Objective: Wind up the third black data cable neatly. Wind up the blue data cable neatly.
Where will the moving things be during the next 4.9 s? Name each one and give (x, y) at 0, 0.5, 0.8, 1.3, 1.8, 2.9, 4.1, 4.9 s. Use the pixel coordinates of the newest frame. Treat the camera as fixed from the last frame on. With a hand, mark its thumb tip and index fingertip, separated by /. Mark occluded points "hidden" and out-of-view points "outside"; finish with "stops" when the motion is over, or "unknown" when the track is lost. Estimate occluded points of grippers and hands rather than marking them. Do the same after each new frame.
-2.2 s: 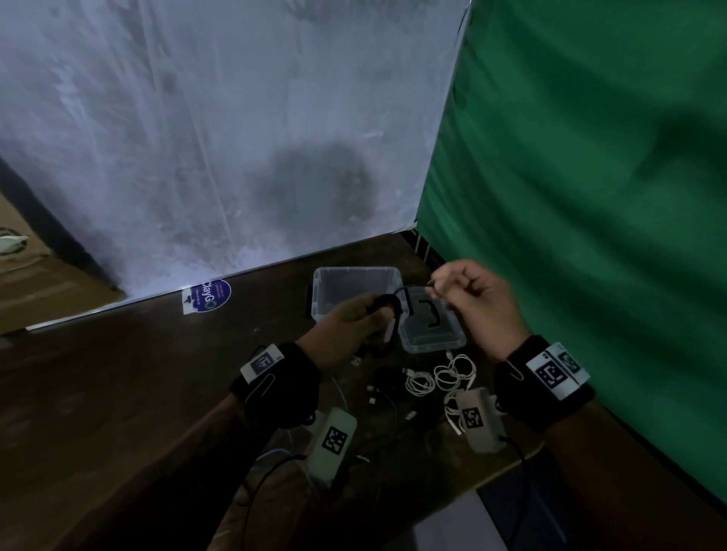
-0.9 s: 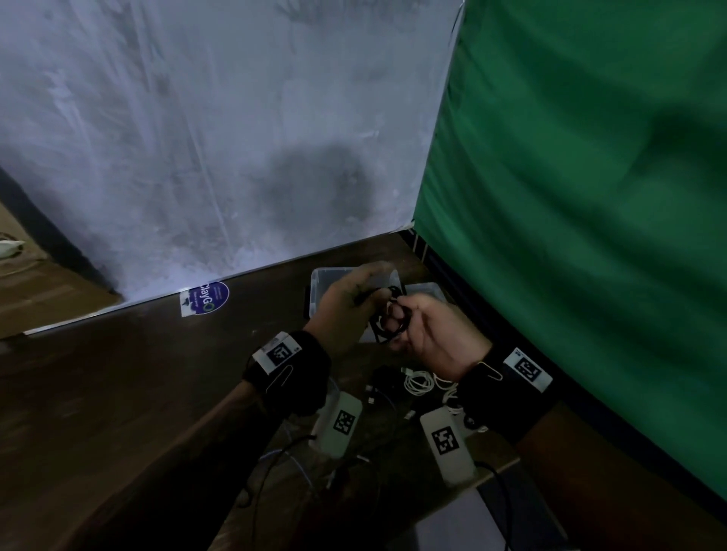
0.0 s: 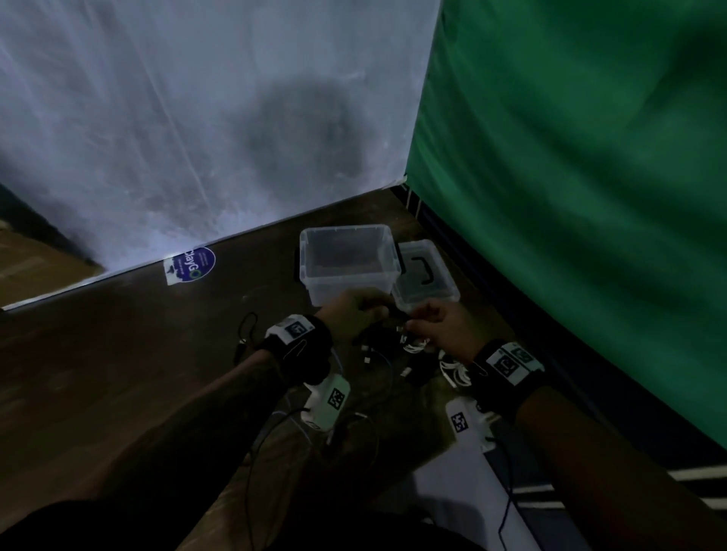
black data cable: (393, 319) (418, 411) stops
blue data cable: (290, 415) (290, 415) (297, 341) (314, 315) (263, 270) (316, 300) (279, 263) (306, 295)
left hand: (384, 308)/(393, 302) (329, 392)/(325, 384) (338, 361)/(337, 353) (324, 308)/(331, 296) (283, 301)/(275, 320) (271, 273)/(279, 293) (289, 237)/(302, 254) (280, 290)/(281, 316)
right hand: (407, 326)/(409, 319) (439, 409)/(445, 411) (430, 378)/(433, 376) (336, 307)/(333, 307) (360, 245)/(362, 253) (392, 275)/(396, 290) (419, 215)/(398, 200) (421, 254)/(416, 262)

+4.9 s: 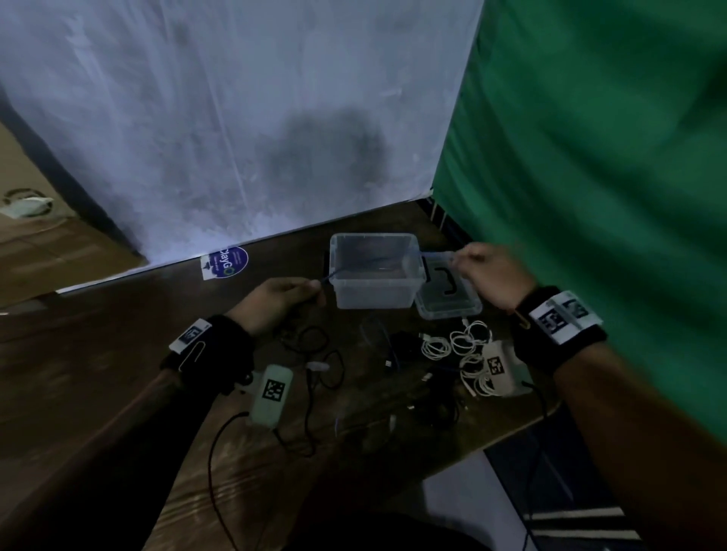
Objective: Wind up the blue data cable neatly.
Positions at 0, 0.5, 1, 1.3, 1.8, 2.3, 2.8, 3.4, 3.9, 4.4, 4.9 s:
blue data cable: (375, 268) (353, 319) (349, 332) (357, 320) (383, 314) (336, 276) (352, 284) (350, 271) (336, 287) (361, 288) (369, 279)
left hand: (321, 283)/(322, 305) (340, 273)/(336, 302) (348, 253)/(364, 258) (351, 262)/(363, 258) (364, 282)/(385, 291) (327, 244)/(341, 237) (348, 277)/(358, 279) (344, 250)/(355, 245) (325, 248)/(339, 248) (358, 274)/(368, 275) (364, 277)/(377, 283)
right hand: (453, 259)/(447, 266) (405, 249)/(399, 265) (384, 287)/(380, 299) (354, 323)/(356, 334) (380, 274)/(380, 279) (352, 300)/(338, 293) (354, 317)/(346, 324) (344, 362)/(338, 363) (377, 314)/(373, 322) (375, 292)/(370, 297) (391, 267)/(385, 274)

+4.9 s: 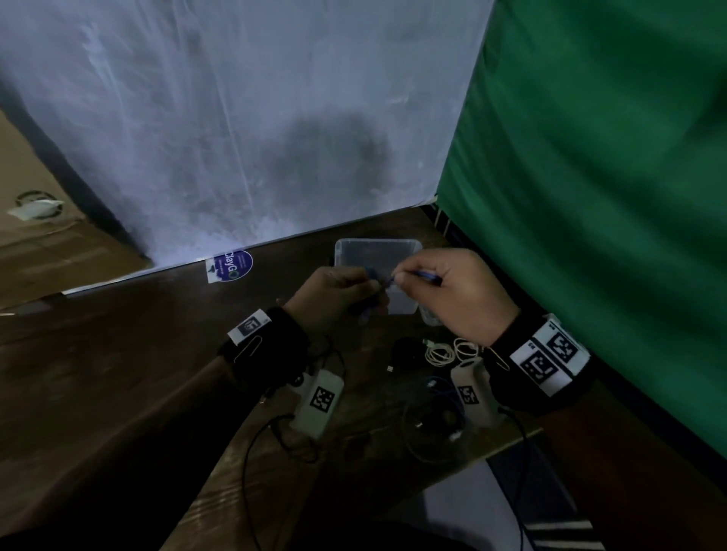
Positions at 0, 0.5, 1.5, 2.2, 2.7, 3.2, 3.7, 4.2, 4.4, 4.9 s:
blue data cable: (377, 286) (370, 273) (367, 295) (367, 308) (345, 269) (375, 293) (356, 271) (369, 298) (381, 305) (348, 278)
left hand: (371, 284)/(385, 290) (361, 262)/(378, 260) (361, 281)/(377, 283) (361, 304)/(374, 312) (335, 246)/(356, 243) (374, 280)/(393, 296) (349, 244)/(375, 246) (364, 286)/(378, 296) (381, 301)/(397, 310) (333, 251)/(355, 251)
right hand: (400, 275)/(393, 281) (386, 291)/(373, 293) (388, 302)/(374, 299) (378, 308)/(374, 315) (372, 323)/(360, 320) (386, 294)/(383, 295) (382, 300)/(368, 299) (386, 295)/(381, 299) (398, 283)/(393, 285) (368, 323)/(360, 321)

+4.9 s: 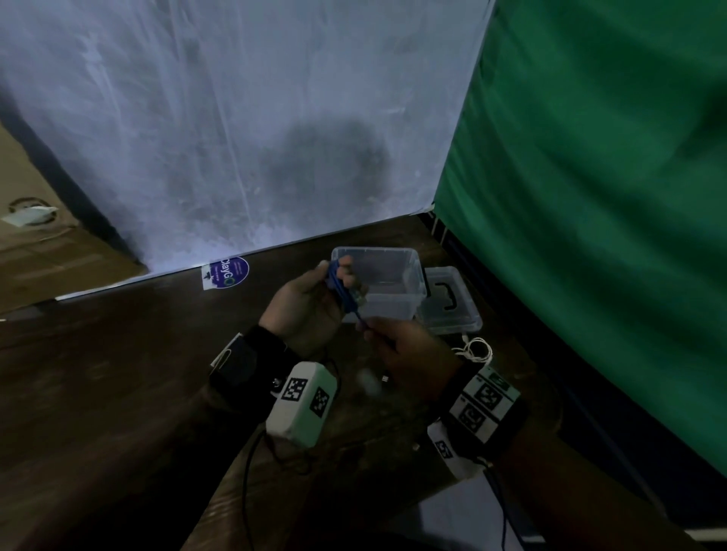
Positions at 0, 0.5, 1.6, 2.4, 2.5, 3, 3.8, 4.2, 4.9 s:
blue data cable: (342, 290) (369, 324) (373, 301) (366, 295) (371, 301) (391, 294) (385, 317) (377, 318) (406, 331)
left hand: (327, 263)/(349, 262) (367, 321)/(376, 333) (357, 271)/(354, 305) (348, 256)/(346, 288) (357, 262)/(350, 294) (372, 273)/(395, 286) (394, 302)/(400, 310) (367, 274)/(387, 299) (395, 323)/(409, 330)
right hand: (362, 335)/(354, 333) (384, 315)/(380, 314) (383, 305)/(371, 302) (418, 278)/(405, 279) (422, 268)/(407, 268) (373, 298)/(394, 269) (399, 279)/(389, 278) (393, 299)/(381, 289) (447, 244)/(438, 244)

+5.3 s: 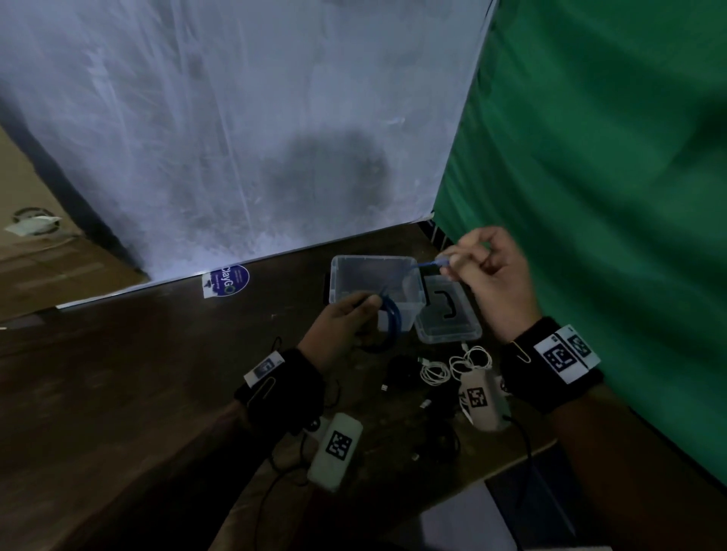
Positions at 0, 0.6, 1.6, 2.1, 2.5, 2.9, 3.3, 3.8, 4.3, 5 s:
blue data cable: (383, 322) (387, 316) (398, 296) (390, 313) (384, 317) (386, 311) (387, 302) (385, 296) (392, 309) (393, 327)
left hand: (372, 299)/(386, 307) (379, 295)/(391, 301) (383, 285)/(398, 284) (397, 305)/(395, 285) (385, 299)/(390, 291) (389, 310)/(396, 289) (390, 289)/(393, 283) (388, 288)/(392, 284) (395, 301)/(395, 287) (396, 308)/(396, 307)
right hand: (451, 258)/(458, 247) (404, 301)/(393, 294) (379, 308)/(392, 270) (398, 279)/(392, 286) (395, 290)/(392, 285) (398, 297)/(394, 286) (399, 279)/(390, 269) (404, 272)/(402, 265) (405, 288)/(396, 278) (409, 291)/(411, 290)

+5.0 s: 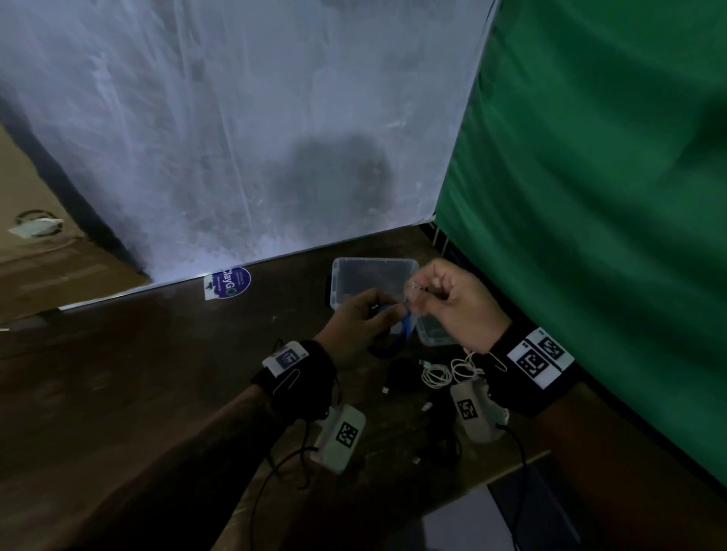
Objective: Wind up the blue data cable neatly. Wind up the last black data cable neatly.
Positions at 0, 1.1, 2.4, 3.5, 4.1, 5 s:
blue data cable: (393, 328) (399, 426) stops
black data cable: (329, 394) (329, 394) (372, 327) (331, 376) (406, 284) (334, 343)
left hand: (397, 309)/(397, 309) (304, 455)/(299, 439) (321, 244)/(350, 257) (285, 360)/(294, 368) (380, 395)/(378, 368) (303, 317)/(314, 305)
right hand: (410, 293)/(412, 292) (406, 419)/(407, 414) (372, 275)/(359, 285) (520, 214)/(505, 218) (433, 175)/(418, 182) (385, 326)/(379, 329)

